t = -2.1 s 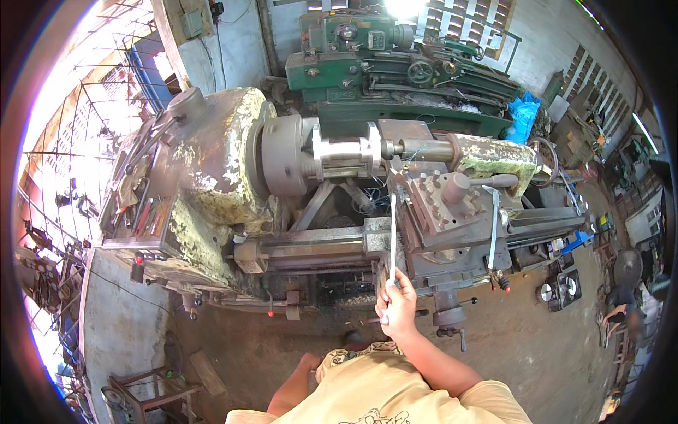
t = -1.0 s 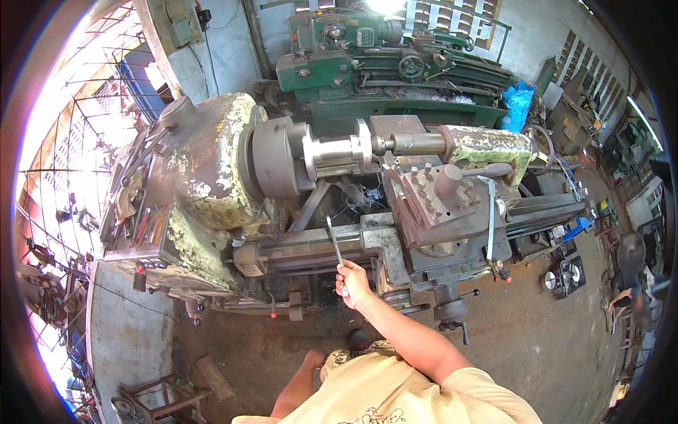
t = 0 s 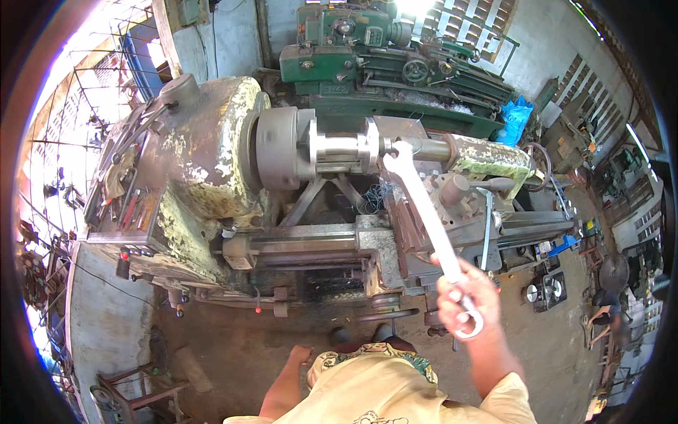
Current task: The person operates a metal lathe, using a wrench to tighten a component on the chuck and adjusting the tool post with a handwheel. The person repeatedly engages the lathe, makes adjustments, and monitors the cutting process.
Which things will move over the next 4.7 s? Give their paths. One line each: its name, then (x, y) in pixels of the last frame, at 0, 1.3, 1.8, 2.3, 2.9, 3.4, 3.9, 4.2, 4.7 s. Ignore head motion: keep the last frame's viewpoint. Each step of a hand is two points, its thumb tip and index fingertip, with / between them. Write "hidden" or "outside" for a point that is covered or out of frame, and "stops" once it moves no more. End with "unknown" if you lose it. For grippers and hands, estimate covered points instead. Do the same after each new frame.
large silver combination wrench: (432, 231) (459, 114) (485, 105) (482, 156) (459, 160) (466, 144) (439, 152) (444, 119) (483, 90)
tangle of curly blue metal shavings: (377, 195) (402, 152) hidden hidden (398, 185) (398, 185) (398, 185) (398, 185) (404, 159)
left hand: (312, 349)/(313, 353) (320, 378)/(316, 380) (318, 368)/(317, 370) (310, 370)/(313, 375) (317, 373)/(313, 376) (316, 370)/(310, 373) (312, 366)/(313, 370) stops
right hand: (465, 275)/(438, 257) (492, 137)/(481, 133) (520, 124)/(509, 120) (528, 152)/(517, 153) (499, 164)/(492, 164) (506, 156)/(496, 154) (479, 156)/(468, 155) (482, 138)/(473, 135) (507, 115)/(497, 108)

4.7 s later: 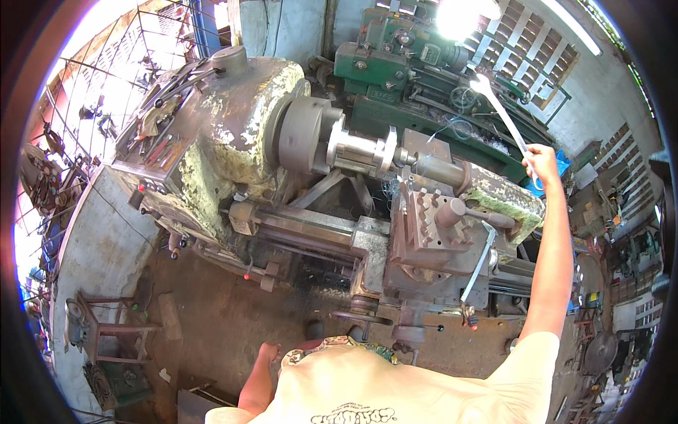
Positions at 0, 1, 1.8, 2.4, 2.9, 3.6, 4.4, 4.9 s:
large silver combination wrench: (511, 127) (460, 160) (494, 143) (511, 118) (474, 92) (518, 194) (464, 260) (463, 264)
tangle of curly blue metal shavings: (408, 170) (404, 164) (418, 135) (424, 122) (399, 98) hidden hidden hidden
left hand: (280, 345)/(280, 352) (280, 355)/(277, 355) (280, 350)/(278, 355) (281, 340)/(281, 346) (279, 348)/(279, 354) (276, 344)/(274, 348) (367, 342)/(357, 336) (369, 335)/(370, 338)
right hand: (528, 157)/(521, 148) (497, 181)/(487, 176) (523, 162)/(517, 161) (543, 150)/(538, 147) (511, 121)/(507, 122) (524, 212)/(522, 215) (452, 291)/(458, 287) (457, 296)/(468, 285)

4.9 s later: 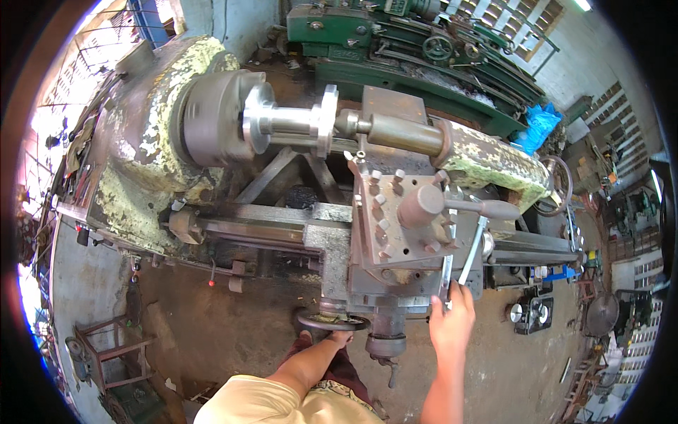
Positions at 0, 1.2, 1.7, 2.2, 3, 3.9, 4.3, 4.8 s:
left hand: (353, 327)/(354, 329) (310, 330)/(309, 336) (362, 333)/(363, 340) (320, 329)/(331, 329) (300, 318)/(307, 321) (304, 317)/(300, 319) (304, 319)/(290, 315) (303, 316)/(287, 315)
right hand: (441, 303)/(456, 287) (373, 354)/(396, 337) (367, 352)/(391, 333) (366, 352)/(391, 329) (366, 352)/(390, 330) (398, 339)/(387, 335) (423, 321)/(416, 324) (412, 315)/(409, 318)

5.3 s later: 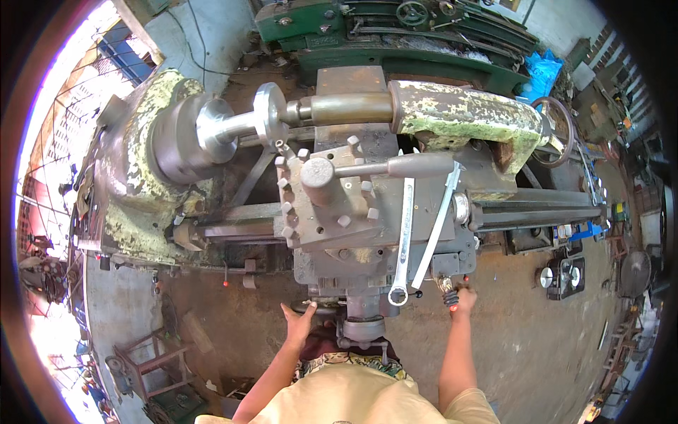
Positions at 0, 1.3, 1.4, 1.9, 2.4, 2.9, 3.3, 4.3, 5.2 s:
short feed lever with knob: (448, 293) (451, 277) stops
left hand: (314, 305)/(284, 306) (318, 365)/(311, 363) (317, 373)/(310, 373) (313, 364)/(311, 366) (311, 368)/(310, 369) (310, 368)/(309, 368) (310, 367)/(310, 370) (310, 369)/(310, 377) (310, 367)/(311, 375)
right hand: (460, 282)/(457, 286) (449, 251)/(456, 258) (450, 251)/(457, 258) (452, 250)/(458, 257) stops

